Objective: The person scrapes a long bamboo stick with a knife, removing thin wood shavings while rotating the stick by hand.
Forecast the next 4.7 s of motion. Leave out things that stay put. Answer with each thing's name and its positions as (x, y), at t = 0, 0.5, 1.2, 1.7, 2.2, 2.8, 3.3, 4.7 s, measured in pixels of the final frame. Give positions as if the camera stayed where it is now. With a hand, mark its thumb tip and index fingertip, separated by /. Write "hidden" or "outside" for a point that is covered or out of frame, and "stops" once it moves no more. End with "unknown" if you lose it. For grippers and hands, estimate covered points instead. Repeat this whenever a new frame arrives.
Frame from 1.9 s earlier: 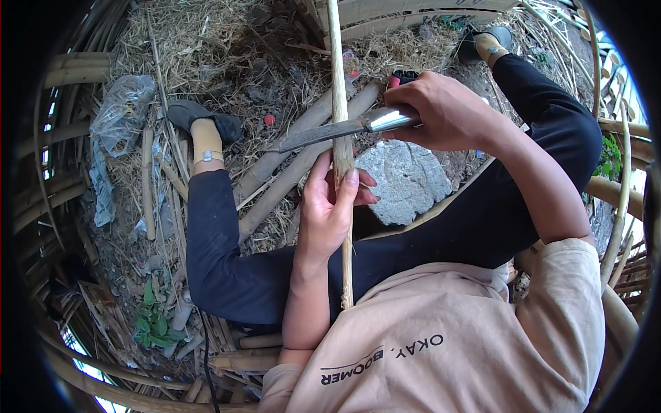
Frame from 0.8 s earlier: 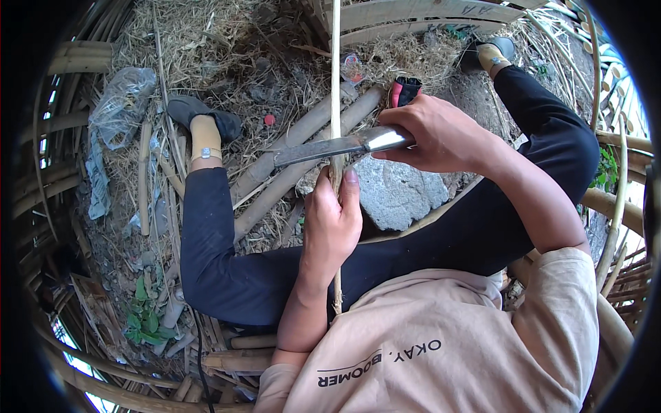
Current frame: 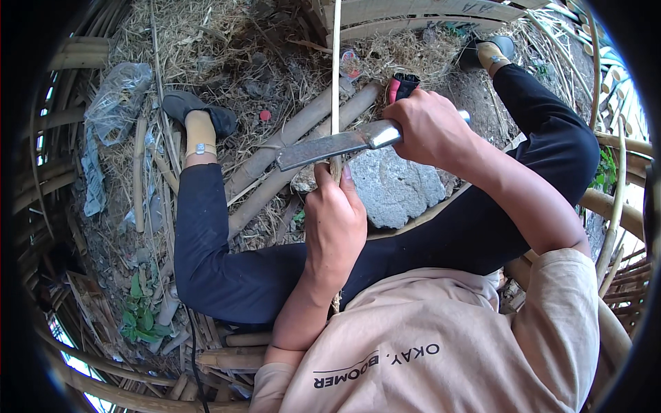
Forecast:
metal-handled knife: (367, 137) (369, 124) (369, 117) (399, 34) (359, 127) (392, 54) (367, 112) (381, 84)
left hand: (345, 167)/(336, 173) (344, 168)/(338, 180) (346, 168)/(339, 176) (341, 166)/(336, 182) (345, 168)/(338, 171) (346, 170)/(343, 186) (345, 163)/(353, 184) (345, 162)/(341, 174)
right hand: (399, 133)/(402, 129) (402, 113)/(402, 110) (391, 122)/(401, 116) (429, 51)/(428, 45) (395, 122)/(395, 116) (414, 67)/(412, 63) (398, 105)/(399, 100) (406, 82)/(407, 74)

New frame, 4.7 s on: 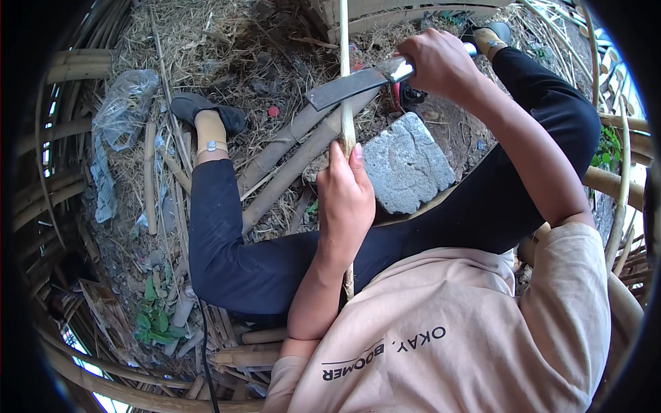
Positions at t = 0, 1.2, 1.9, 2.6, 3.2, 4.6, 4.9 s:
metal-handled knife: (386, 72) (414, 10) (374, 88) (374, 121) (380, 78) (374, 106) (367, 113)
left hand: (357, 145)/(353, 157) (359, 154)/(357, 166) (361, 153)/(354, 163) (358, 145)/(367, 159) (357, 149)/(357, 161) (357, 145)/(366, 160) (356, 147)/(359, 160)
right hand: (410, 68)/(410, 61) (438, 29)/(439, 28) (407, 77)/(408, 73) (404, 117)/(405, 110) (404, 69)/(403, 64) (403, 102)/(402, 96) (399, 95)/(400, 91)

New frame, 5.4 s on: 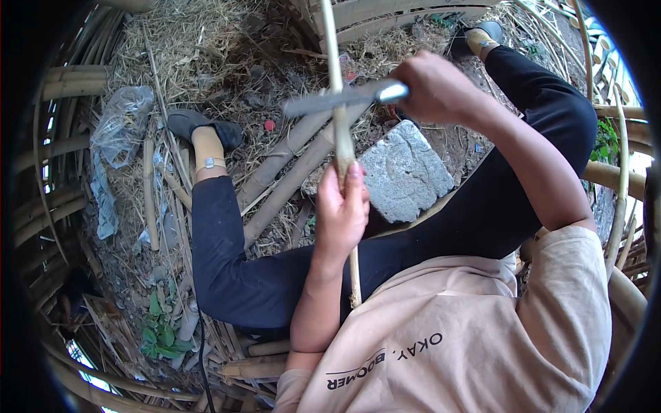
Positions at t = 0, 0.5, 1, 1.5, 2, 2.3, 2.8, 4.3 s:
long bamboo stick: (344, 151) (336, 153) (336, 155) (341, 150) (338, 157) (332, 156) (332, 161) (335, 156)
metal-handled knife: (372, 93) (372, 73) (361, 133) (375, 83) (399, 20) (370, 97) (360, 134) (380, 52)
left hand: (353, 161)/(363, 173) (350, 165)/(356, 176) (346, 161)/(355, 171) (352, 166)/(350, 173) (350, 172)/(352, 181) (345, 167)/(349, 175) (348, 166)/(351, 168) (349, 171)/(348, 178)
right hand: (400, 94)/(400, 90) (402, 71)/(401, 70) (393, 126)/(394, 120) (401, 81)/(402, 74) (422, 37)/(423, 32) (398, 99)/(396, 94) (392, 132)/(397, 123) (400, 63)/(401, 58)

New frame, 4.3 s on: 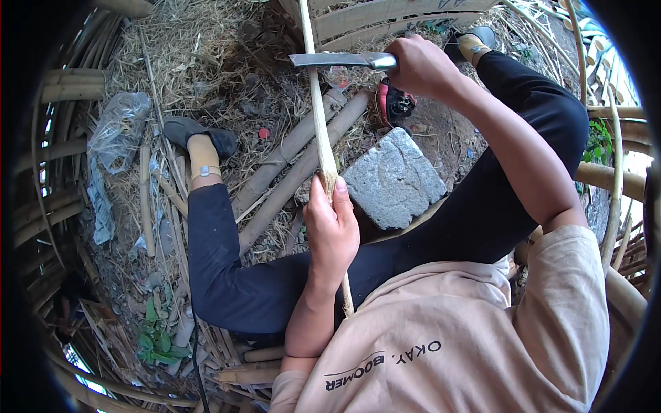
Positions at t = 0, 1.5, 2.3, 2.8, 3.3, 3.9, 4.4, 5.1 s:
long bamboo stick: (327, 165) (334, 165) (328, 165) (328, 166) (320, 176) (258, 159) (293, 157) (271, 138)
metal-handled knife: (372, 61) (370, 65) (339, 135) (348, 134) (337, 152) (317, 204) (326, 187) (336, 171)
left hand: (340, 179)/(340, 186) (345, 179)/(342, 185) (341, 179)/(338, 183) (339, 177)/(343, 184) (330, 189)/(341, 198) (351, 309)/(357, 306) (345, 285)/(353, 280) (311, 255)/(316, 249)
right hand: (392, 72)/(392, 67) (398, 79)/(398, 74) (374, 121)/(374, 116) (381, 129)/(383, 124) (372, 146)/(377, 142) (349, 190)/(305, 161) (357, 182)/(352, 174) (372, 164)/(367, 155)

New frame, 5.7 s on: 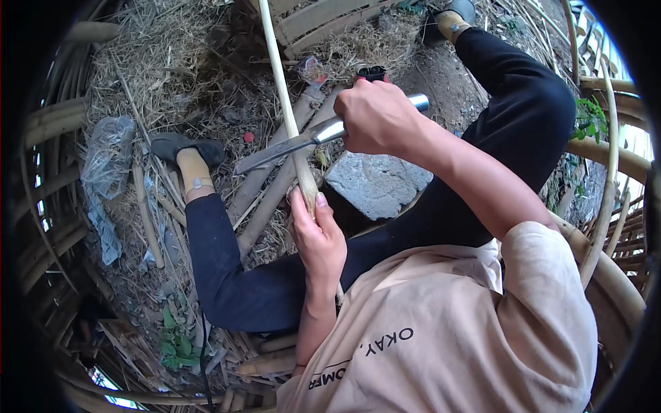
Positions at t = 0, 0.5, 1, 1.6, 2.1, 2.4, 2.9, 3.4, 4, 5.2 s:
long bamboo stick: (299, 157) (309, 159) (308, 165) (310, 173) (323, 175) (323, 159) (330, 148) (338, 143) (331, 150) (334, 156)
metal-handled knife: (321, 133) (340, 97) (342, 87) (342, 92) (358, 33) (364, 38) (375, 48) (384, 35) (365, 67) (359, 61)
left hand: (320, 194)/(312, 188) (333, 206)/(312, 190) (330, 210)/(314, 197) (333, 213)/(313, 198) (339, 219)/(322, 203) (334, 199)/(342, 203) (332, 183)/(354, 198) (341, 182)/(360, 194) (344, 189)/(357, 197) (352, 197)/(358, 207)
right hand: (355, 127)/(356, 120) (373, 99)/(371, 95) (370, 94)/(372, 96) (372, 88)/(371, 87) (382, 57)/(379, 52) (384, 58)/(383, 55) (387, 59)/(393, 57) (386, 47)/(398, 46) (390, 72)/(391, 68) (385, 62)/(382, 56)

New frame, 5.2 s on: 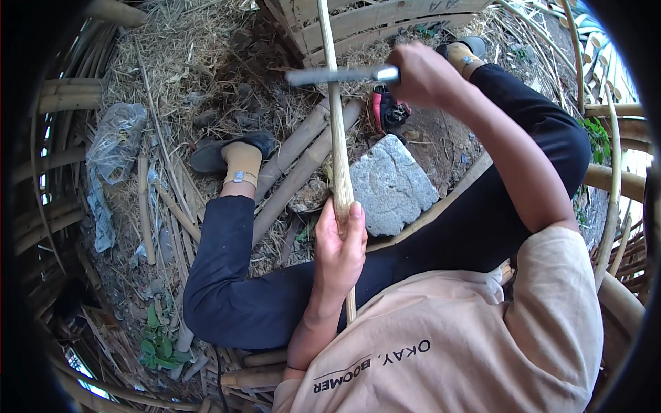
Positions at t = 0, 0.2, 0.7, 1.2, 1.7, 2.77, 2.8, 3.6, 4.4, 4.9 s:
long bamboo stick: (341, 160) (342, 154) (345, 160) (337, 157) (336, 160) (339, 161) (344, 161) (310, 145) (327, 155) (324, 157)
metal-handled knife: (373, 74) (390, 42) (384, 63) (370, 64) (371, 51) (364, 67) (367, 75) (361, 99) (361, 119) (360, 100)
left hand: (355, 202)/(361, 215) (357, 202)/(363, 214) (360, 203)/(364, 215) (361, 205)/(360, 216) (345, 202)/(356, 217) (350, 208)/(361, 223) (351, 207)/(362, 221) (334, 167)/(328, 158) (341, 172)/(330, 177) (337, 175)/(319, 173)
right hand: (397, 77)/(395, 71) (406, 60)/(405, 56) (401, 67)/(403, 63) (400, 65)/(396, 58) (397, 64)/(393, 59) (403, 58)/(400, 53) (403, 63)/(400, 58) (381, 117)/(384, 106) (383, 127)/(389, 121) (384, 99)/(384, 92)

